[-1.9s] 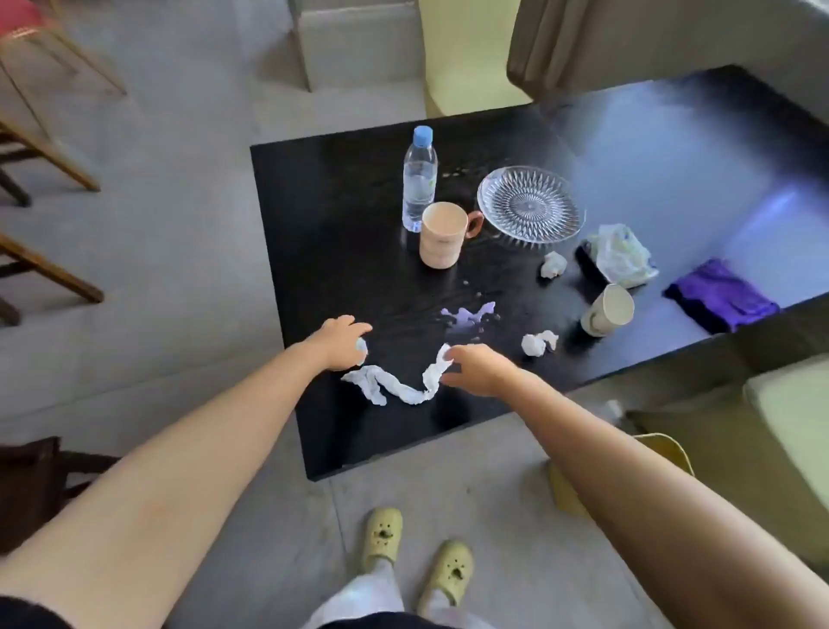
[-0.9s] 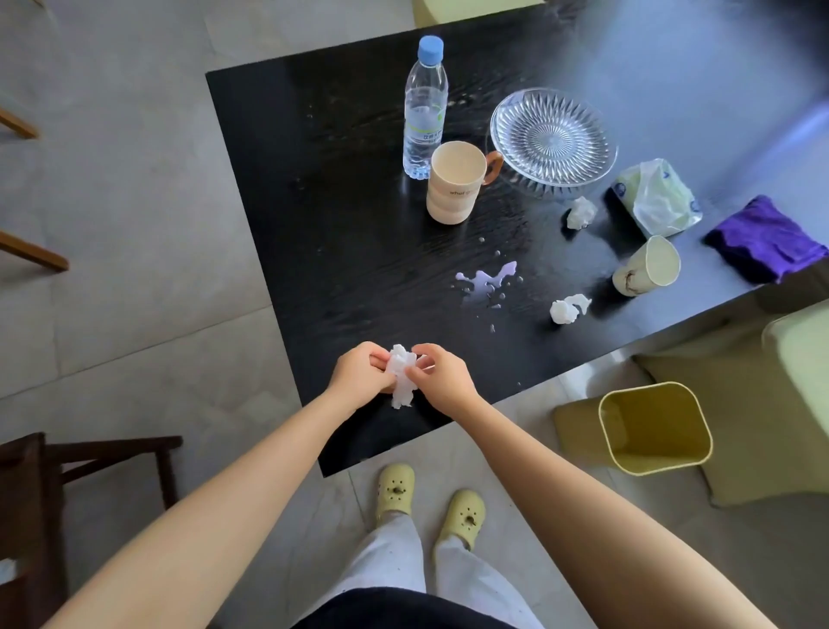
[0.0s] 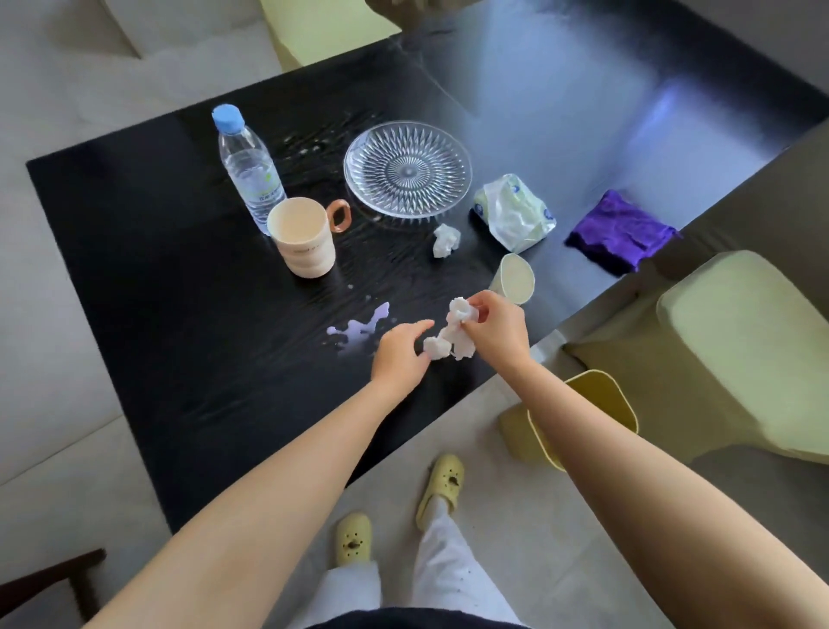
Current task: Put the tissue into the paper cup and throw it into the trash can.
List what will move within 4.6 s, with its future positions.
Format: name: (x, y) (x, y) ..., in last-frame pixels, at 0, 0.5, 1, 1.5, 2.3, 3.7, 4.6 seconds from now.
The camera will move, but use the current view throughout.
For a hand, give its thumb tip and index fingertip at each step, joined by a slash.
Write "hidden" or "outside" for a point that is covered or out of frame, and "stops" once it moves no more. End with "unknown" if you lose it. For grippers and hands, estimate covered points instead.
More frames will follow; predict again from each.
long twisted white tissue: (460, 327) (459, 231) (450, 253) (532, 219) (529, 270) hidden (642, 370)
crumpled white tissue with a tail: (437, 346) (450, 340) (448, 326) (511, 287) hidden hidden hidden
crumpled white tissue ball: (446, 240) (441, 246) (436, 252) (527, 203) hidden hidden hidden
paper cup: (512, 281) (512, 281) (512, 281) (510, 283) (507, 296) (480, 277) (616, 384)
left hand: (429, 348)/(432, 321) (443, 340)/(446, 343) (443, 328)/(446, 328) (529, 284)/(518, 261) (537, 298)/(526, 267) (511, 257)/(501, 244) (591, 302)/(588, 269)
right hand: (470, 315)/(465, 308) (467, 213)/(461, 213) (454, 243)/(443, 241) (546, 210)/(554, 212) (554, 280)/(530, 253) (518, 250)/(512, 225) (633, 375)/(649, 379)

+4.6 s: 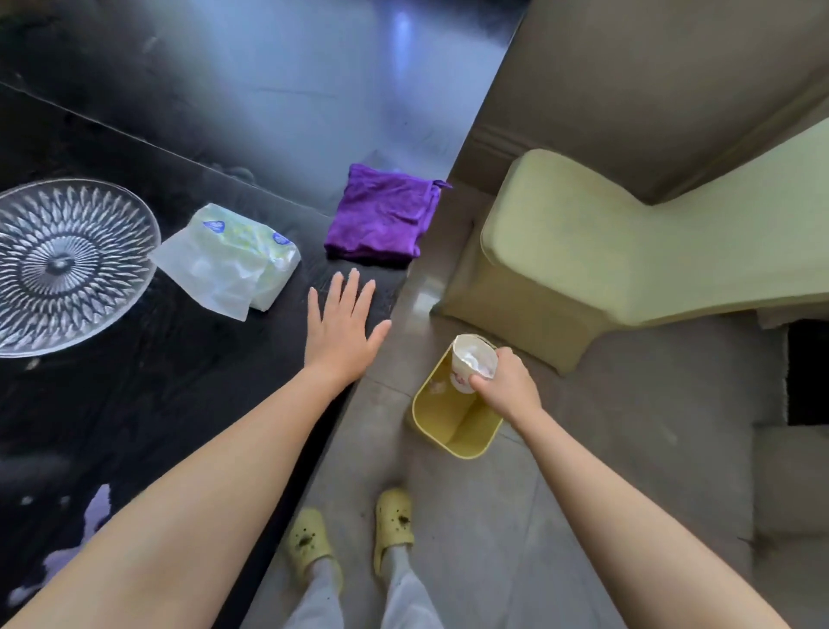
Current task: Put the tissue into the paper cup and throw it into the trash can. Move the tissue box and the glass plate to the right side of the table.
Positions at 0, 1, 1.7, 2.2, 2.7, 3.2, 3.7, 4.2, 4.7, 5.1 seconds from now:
paper cup: (471, 363) (447, 407) (440, 407) stops
soft tissue pack: (233, 261) (233, 261) (233, 261) (233, 261) (235, 258) (204, 194) (189, 101) (145, 83) stops
patterned glass plate: (60, 265) (60, 265) (60, 265) (60, 265) (60, 265) (76, 264) (44, 242) (91, 169) (263, 141) (292, 151)
left hand: (385, 320)/(366, 279) (384, 320)/(365, 283) (338, 337)/(334, 323) (156, 391)/(169, 384) (105, 353)/(84, 360) (61, 317)/(52, 311) outside (35, 195)/(35, 196) (172, 161)/(177, 165) (228, 210)/(187, 187)
right hand: (468, 374)/(487, 365) (435, 413)/(456, 398) (375, 318)/(379, 317) (258, 265)/(285, 241) (267, 258)/(270, 250) (220, 199)/(227, 197) (197, 115)/(203, 121) (157, 58)/(162, 100) (319, 104)/(313, 112) (348, 127)/(344, 137)

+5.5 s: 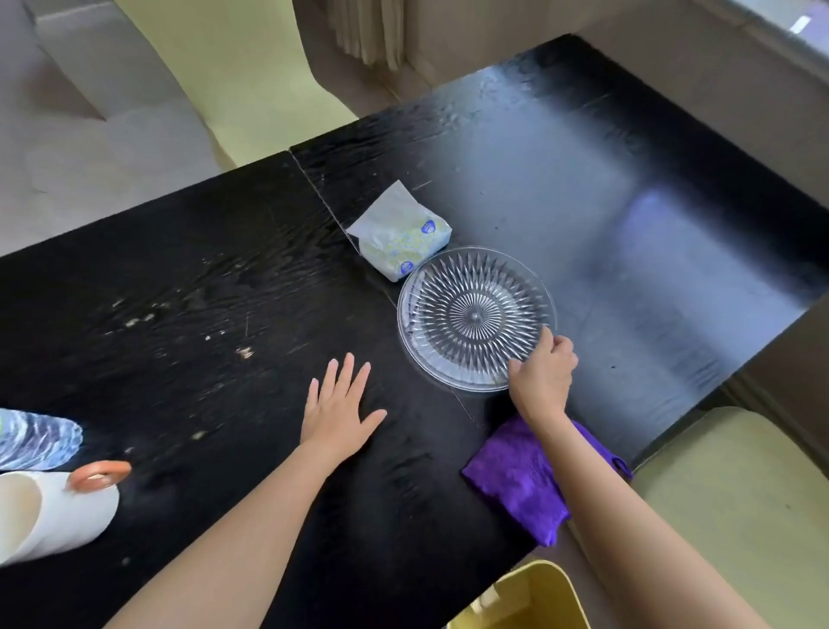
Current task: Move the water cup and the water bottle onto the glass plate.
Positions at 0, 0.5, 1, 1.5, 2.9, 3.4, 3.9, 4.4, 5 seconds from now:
cream mug with brown handle: (49, 514) (49, 514) (55, 505) (78, 487) (460, 298) (488, 263) (482, 253) stops
water bottle with blue cap: (36, 440) (36, 440) (36, 440) (36, 440) (320, 326) (403, 308) (452, 308) (463, 292) (475, 295)
purple cloth: (528, 477) (528, 477) (528, 477) (528, 477) (528, 477) (528, 477) (528, 477) (528, 477) (549, 479)
left hand: (381, 405)/(363, 358) (254, 449)/(252, 423) (35, 579)/(11, 580) outside (324, 341)/(283, 294) (436, 314)/(402, 264) (491, 313)/(461, 266) (502, 328)/(459, 273) (497, 473)/(494, 466)
right hand: (518, 365)/(543, 336) (303, 443)/(304, 393) (77, 494)/(103, 473) (95, 484)/(106, 493) (482, 342)/(482, 367) (512, 287)/(510, 309) (530, 313)/(541, 299) (569, 383)/(567, 366) (539, 426)/(533, 401)

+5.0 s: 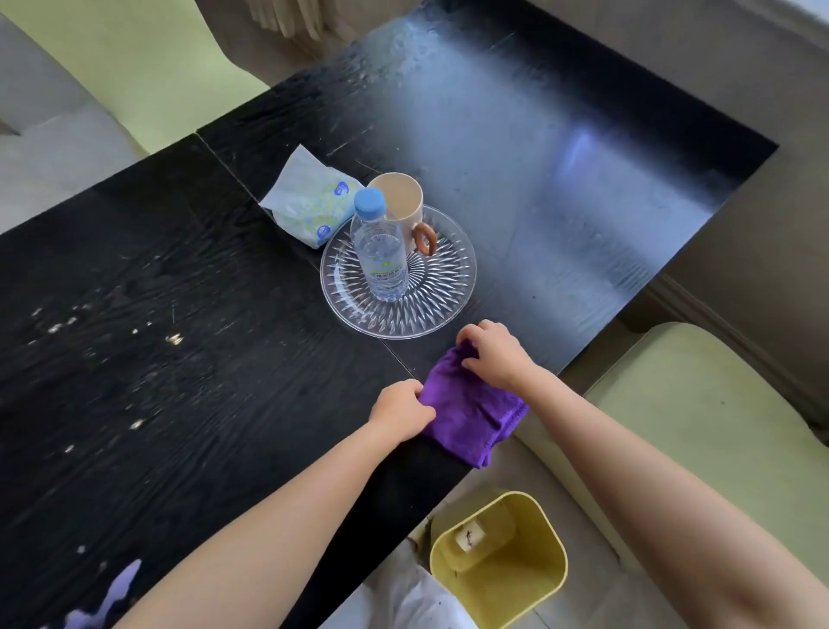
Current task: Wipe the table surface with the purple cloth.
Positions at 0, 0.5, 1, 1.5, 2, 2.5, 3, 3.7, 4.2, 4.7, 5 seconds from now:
purple cloth: (471, 405) (292, 378) outside outside outside outside (9, 449) (180, 486) outside outside (93, 571)
left hand: (427, 410)/(426, 404) (258, 398)/(262, 382) outside outside outside outside outside outside outside outside outside
right hand: (466, 362)/(461, 340) (330, 336)/(323, 320) (5, 446)/(13, 430) outside outside outside (29, 449)/(13, 425) (195, 488)/(184, 460) outside/(224, 589) outside (97, 569)/(94, 524)

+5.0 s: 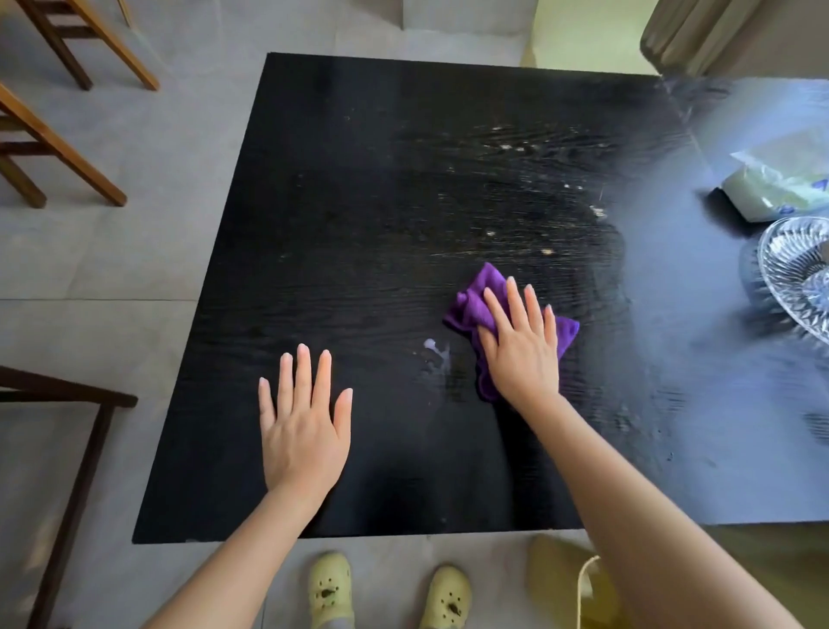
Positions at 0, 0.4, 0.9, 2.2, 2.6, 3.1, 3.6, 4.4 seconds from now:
purple cloth: (505, 327) (481, 244) (446, 401) (373, 361) (480, 409) (319, 313) (295, 484) (487, 489)
left hand: (343, 391)/(317, 359) (347, 393)/(319, 360) (335, 392)/(319, 349) (273, 411)/(262, 377) (246, 443)/(233, 402) (249, 447)/(234, 401) (255, 439)/(239, 389) (464, 467)/(467, 436)
right hand: (484, 330)/(489, 298) (462, 236)/(467, 212) (419, 418)/(408, 383) (346, 371)/(340, 334) (459, 413)/(459, 376) (288, 320)/(292, 284) (282, 488)/(285, 430) (520, 488)/(540, 466)

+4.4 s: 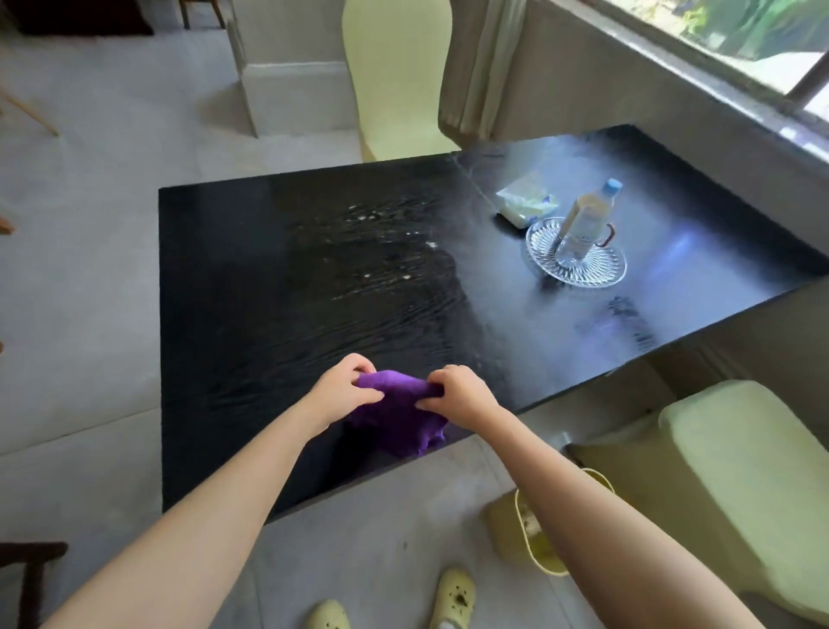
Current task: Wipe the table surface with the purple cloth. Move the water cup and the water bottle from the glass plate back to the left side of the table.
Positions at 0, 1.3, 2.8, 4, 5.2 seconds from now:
cream mug with brown handle: (582, 217) (582, 217) (582, 217) (561, 221) (325, 239)
water bottle with blue cap: (588, 226) (588, 226) (588, 226) (553, 212) (253, 244)
purple cloth: (398, 410) (709, 261) (640, 311) (634, 312) hidden
left hand: (379, 398)/(377, 382) (662, 256)/(665, 241) (601, 315)/(600, 316) (572, 214)/(545, 196) (275, 242)/(239, 233)
right hand: (416, 403)/(426, 391) (758, 265)/(747, 260) (661, 305)/(660, 304) (592, 220)/(588, 230) (357, 228)/(358, 234)

